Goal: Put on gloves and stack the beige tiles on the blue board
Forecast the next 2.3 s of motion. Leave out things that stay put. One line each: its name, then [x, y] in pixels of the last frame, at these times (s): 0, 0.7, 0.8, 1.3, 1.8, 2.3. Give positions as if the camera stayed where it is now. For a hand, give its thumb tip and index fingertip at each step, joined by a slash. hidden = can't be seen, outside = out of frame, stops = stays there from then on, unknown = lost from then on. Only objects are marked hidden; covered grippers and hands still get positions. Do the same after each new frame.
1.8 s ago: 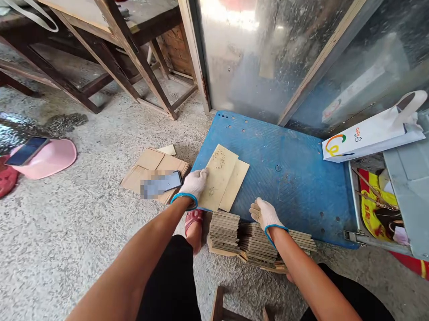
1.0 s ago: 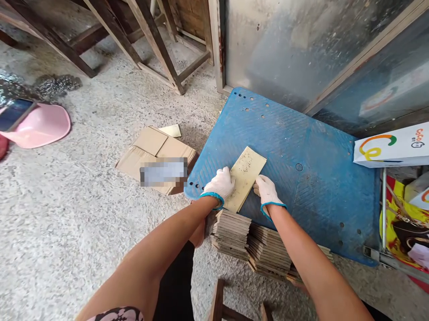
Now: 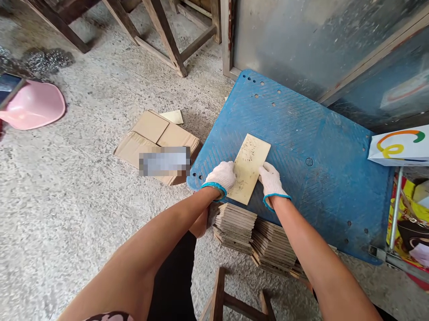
left hand: [234, 175]/[233, 172] [234, 175]/[233, 172] [236, 174]/[232, 168] [268, 233]/[259, 215] [260, 203]/[251, 185] [264, 202]/[259, 189]

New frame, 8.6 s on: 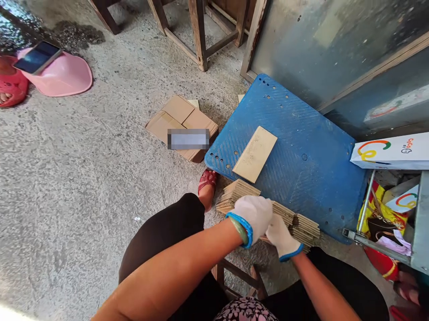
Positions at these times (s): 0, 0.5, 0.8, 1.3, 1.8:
beige tile: hidden [295, 181] [292, 171] [260, 150] [258, 152]
left hand: [265, 221]/[263, 204] [281, 217]/[271, 169] [286, 203]/[270, 165] [263, 166]/[249, 142] [264, 166]/[246, 141]
right hand: [261, 212]/[257, 208] [318, 175]/[309, 171] [338, 173]/[330, 171] [335, 189]/[325, 183] [330, 190]/[322, 184]

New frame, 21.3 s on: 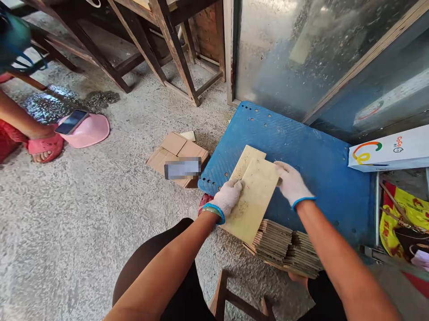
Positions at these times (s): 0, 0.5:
beige tile: [251, 199] [249, 177]
left hand: [241, 184]/[242, 186] [241, 165]/[243, 166]
right hand: [274, 168]/[271, 167] [263, 169]/[260, 165]

